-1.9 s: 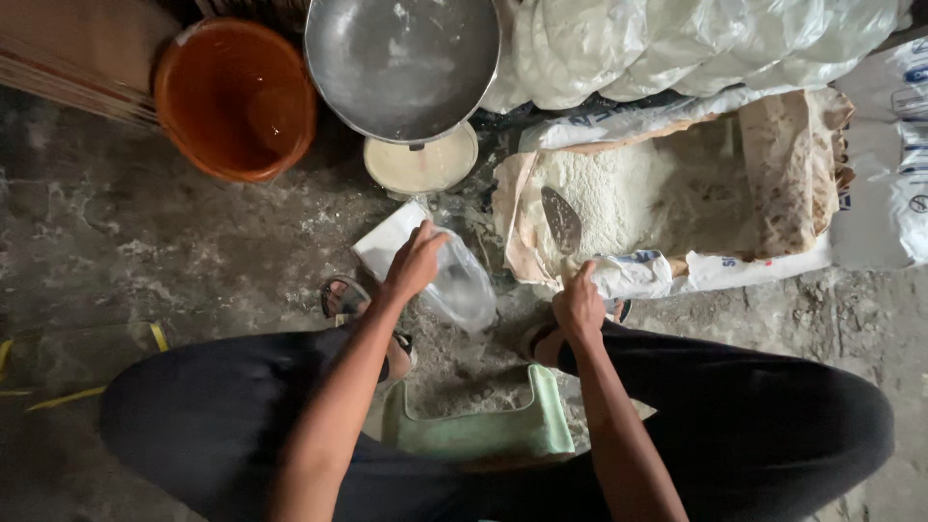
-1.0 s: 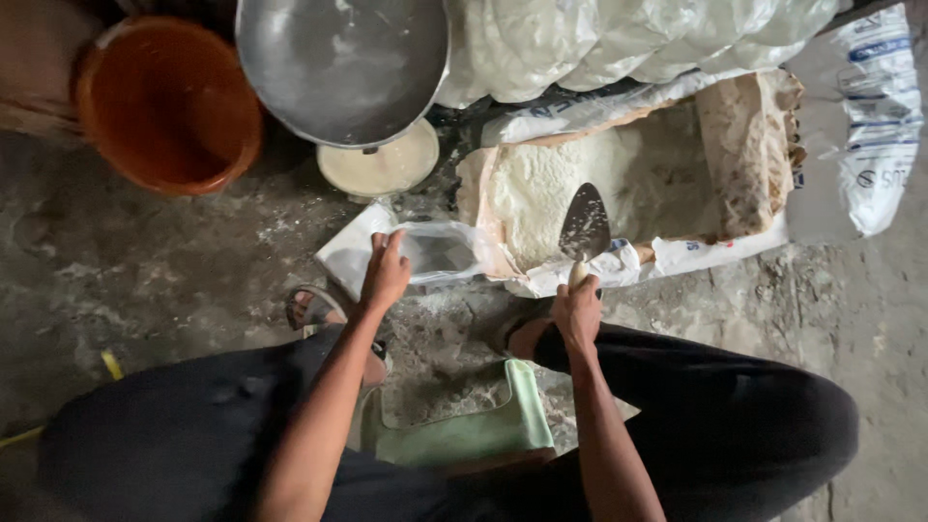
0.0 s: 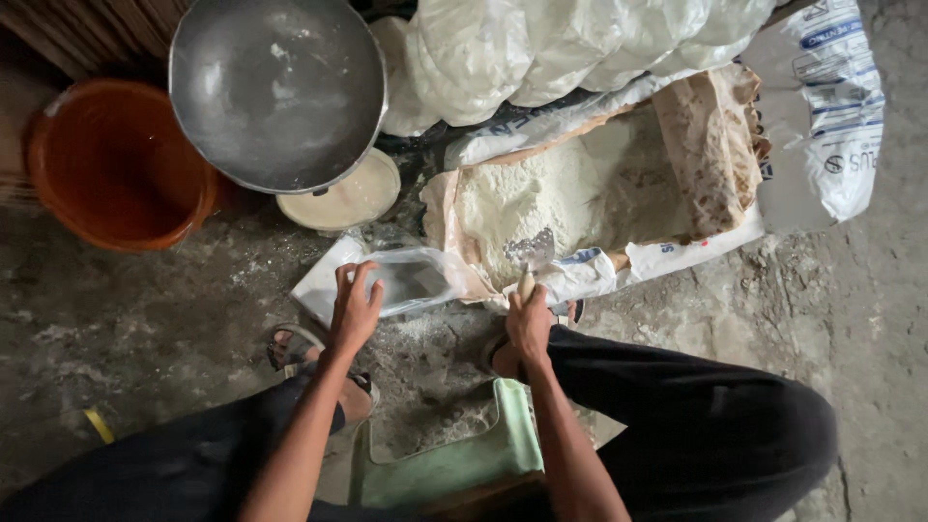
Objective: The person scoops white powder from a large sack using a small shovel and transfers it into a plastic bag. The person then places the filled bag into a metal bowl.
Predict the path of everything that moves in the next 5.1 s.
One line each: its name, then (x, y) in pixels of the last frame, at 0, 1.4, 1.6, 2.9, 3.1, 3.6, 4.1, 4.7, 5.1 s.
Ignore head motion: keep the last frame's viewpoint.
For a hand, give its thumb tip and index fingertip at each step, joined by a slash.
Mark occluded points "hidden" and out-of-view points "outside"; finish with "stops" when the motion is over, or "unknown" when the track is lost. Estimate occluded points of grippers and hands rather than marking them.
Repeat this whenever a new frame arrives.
metal trowel with wooden handle: (531, 248) (431, 287) (428, 282) (445, 295) (442, 318) (563, 271) (541, 244) (538, 272) (456, 312)
left hand: (380, 287)/(378, 268) (376, 304)/(373, 260) (374, 299)/(372, 264) (403, 320)/(396, 295) (398, 295)/(392, 279) (467, 237)/(477, 213) (465, 240)/(467, 197) (403, 252)/(401, 224) (391, 281)/(357, 252)
right hand: (513, 292)/(529, 289) (466, 320)/(469, 305) (458, 316)/(460, 303) (469, 349)/(472, 330) (475, 388)/(481, 356) (553, 327)/(577, 307) (530, 298)/(543, 289) (534, 343)/(554, 321) (493, 387)/(496, 355)

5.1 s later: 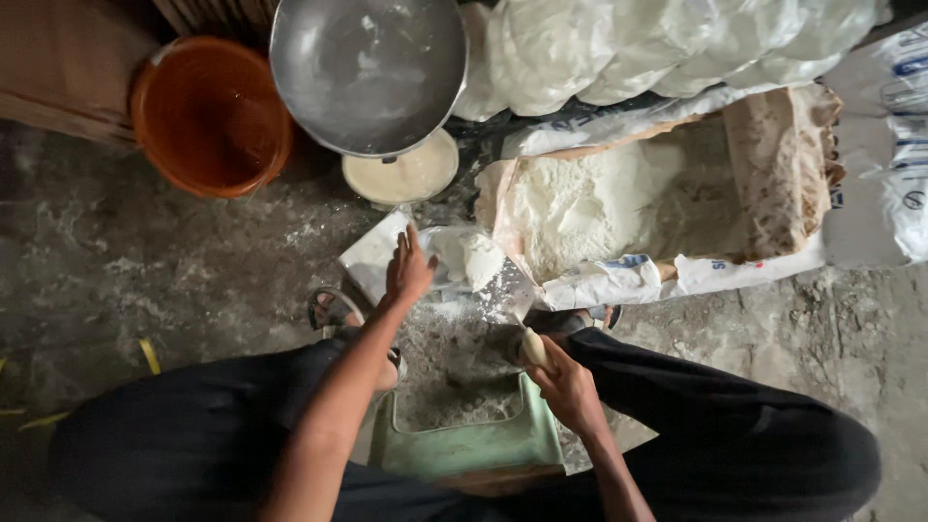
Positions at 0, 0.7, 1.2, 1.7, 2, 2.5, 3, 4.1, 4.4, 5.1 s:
metal trowel with wooden handle: (502, 290) (475, 274) (470, 270) (470, 282) (528, 287) (681, 219) (704, 188) (619, 187) (688, 208) (709, 203)
left hand: (437, 257)/(408, 225) (425, 275)/(417, 231) (435, 278)/(447, 247) (438, 275)/(428, 239) (452, 234)/(449, 198) (561, 185)/(573, 166) (564, 158)/(576, 138) (570, 159)/(583, 134) (569, 159)/(584, 132) (574, 158)/(594, 128)
right hand: (529, 368)/(535, 338) (489, 332)/(499, 306) (485, 326)/(494, 292) (489, 337)/(491, 312) (565, 353)/(559, 346) (633, 266)/(653, 264) (685, 212)/(699, 212) (603, 246)/(619, 220) (635, 247)/(659, 239) (698, 221)/(708, 234)

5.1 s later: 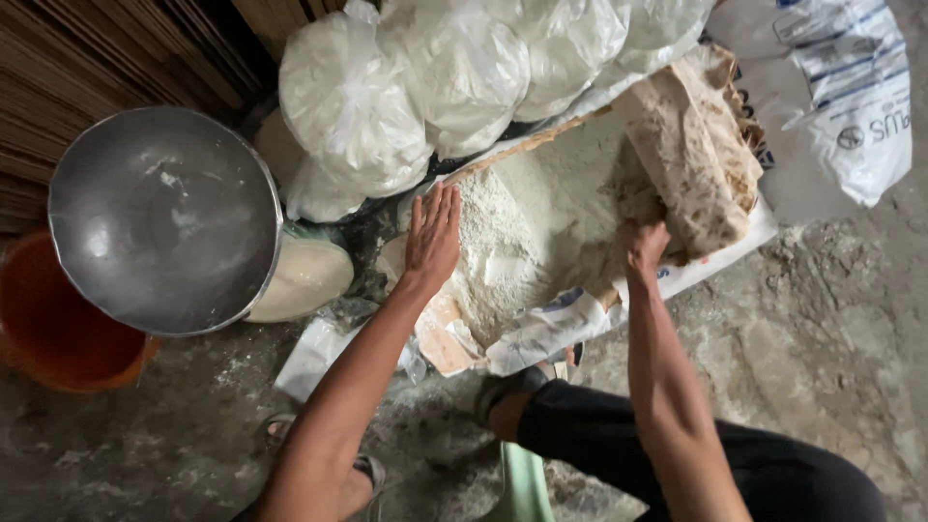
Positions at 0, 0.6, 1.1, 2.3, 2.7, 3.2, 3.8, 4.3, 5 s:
metal trowel with wooden handle: (632, 196) (612, 164) (586, 172) (567, 242) (624, 202) (511, 243) (667, 249) (606, 264) (524, 272)
left hand: (447, 226)/(456, 190) (444, 227)/(452, 187) (443, 221)/(450, 195) (434, 239)/(436, 206) (442, 248)/(439, 208) (439, 248)/(438, 211) (436, 247)/(438, 211) (434, 246)/(437, 210) (422, 272)/(424, 234)
right hand: (627, 219)/(643, 227) (595, 206)/(607, 196) (572, 233)/(583, 212) (545, 318)/(566, 288) (606, 234)/(625, 228) (506, 312)/(519, 280) (617, 284)/(640, 273) (567, 307)/(588, 299) (502, 342)/(524, 318)

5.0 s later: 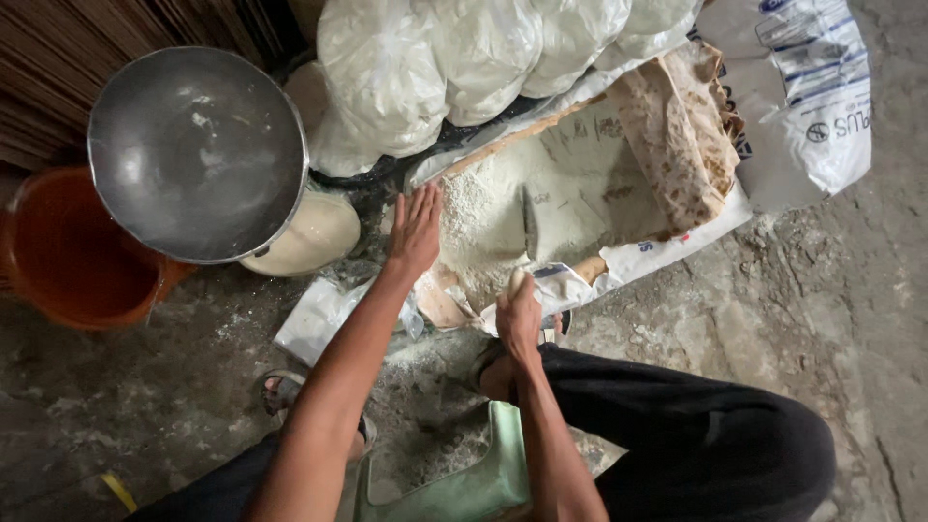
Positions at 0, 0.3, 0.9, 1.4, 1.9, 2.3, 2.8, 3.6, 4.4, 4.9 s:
metal trowel with wooden handle: (528, 235) (505, 288) (484, 256) (475, 283) (381, 369) (392, 336) (383, 350) (437, 373) (492, 320) (475, 274)
clear plastic bag: (355, 304) (355, 304) (355, 304) (355, 304) (369, 317) (360, 325) (356, 331) (340, 334) stops
left hand: (433, 229)/(438, 193) (430, 263)/(424, 227) (413, 279)/(411, 240) (346, 327)/(317, 297) (347, 332)/(326, 310) (351, 335)/(329, 313) (351, 353)/(332, 314) (378, 342)/(373, 320) (418, 304)/(420, 275) (428, 304)/(413, 260)
right hand: (503, 299)/(525, 279) (493, 347)/(506, 337) (481, 316)/(483, 310) (494, 357)/(490, 351) (428, 433)/(423, 418) (408, 392)/(417, 383) (403, 407)/(411, 396) (467, 445)/(466, 447) (489, 365)/(504, 366) (471, 306)/(480, 313)

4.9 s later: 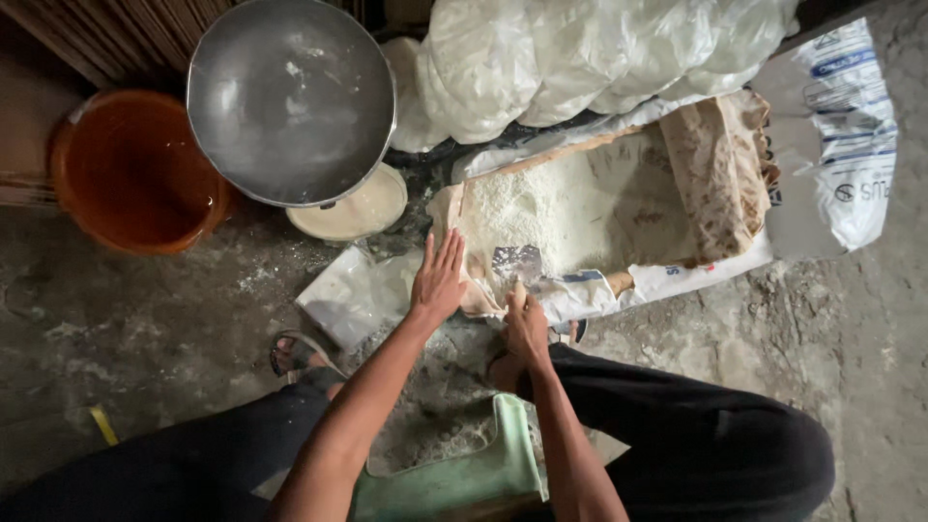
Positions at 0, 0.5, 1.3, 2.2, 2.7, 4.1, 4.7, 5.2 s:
metal trowel with wooden handle: (516, 264) (520, 283) (419, 349) (415, 337) (406, 322) (436, 346) (527, 304) (529, 255)
left hand: (467, 285)/(462, 240) (430, 281)/(429, 246) (388, 317)/(375, 290) (378, 329)/(373, 299) (377, 332)/(372, 297) (379, 300)/(377, 272) (465, 282)/(472, 249) (469, 281)/(472, 244)
right hand: (510, 293)/(514, 302) (512, 334)/(512, 343) (446, 414)/(464, 426) (418, 382)/(436, 379) (420, 370)/(427, 361) (463, 421)/(463, 410) (517, 350)/(529, 349) (516, 298)/(522, 299)

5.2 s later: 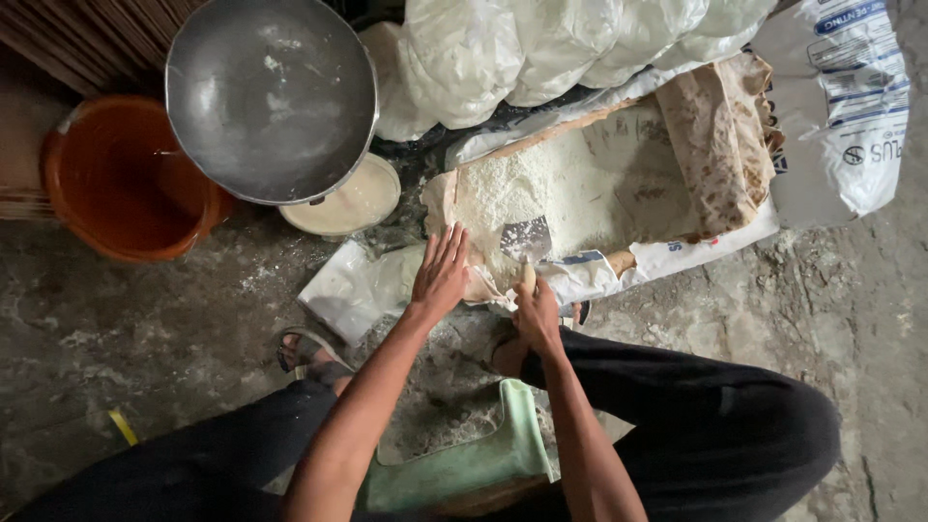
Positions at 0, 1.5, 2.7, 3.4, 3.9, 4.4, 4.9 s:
metal trowel with wooden handle: (525, 241) (409, 309) (414, 322) (418, 329) (524, 292) (493, 231) (505, 239)
clear plastic bag: (397, 276) (408, 278) (415, 273) (416, 273) (390, 276) stops
left hand: (465, 270)/(466, 232) (385, 312)/(375, 287) (390, 319)/(377, 289) (391, 319)/(388, 292) (423, 256)/(424, 225) (454, 245)/(457, 212) (446, 249)/(447, 214)
right hand: (513, 285)/(520, 285) (422, 363)/(438, 354) (433, 371)/(442, 361) (430, 386)/(445, 367) (528, 348)/(532, 348) (489, 275)/(498, 278) (498, 299)/(509, 292)

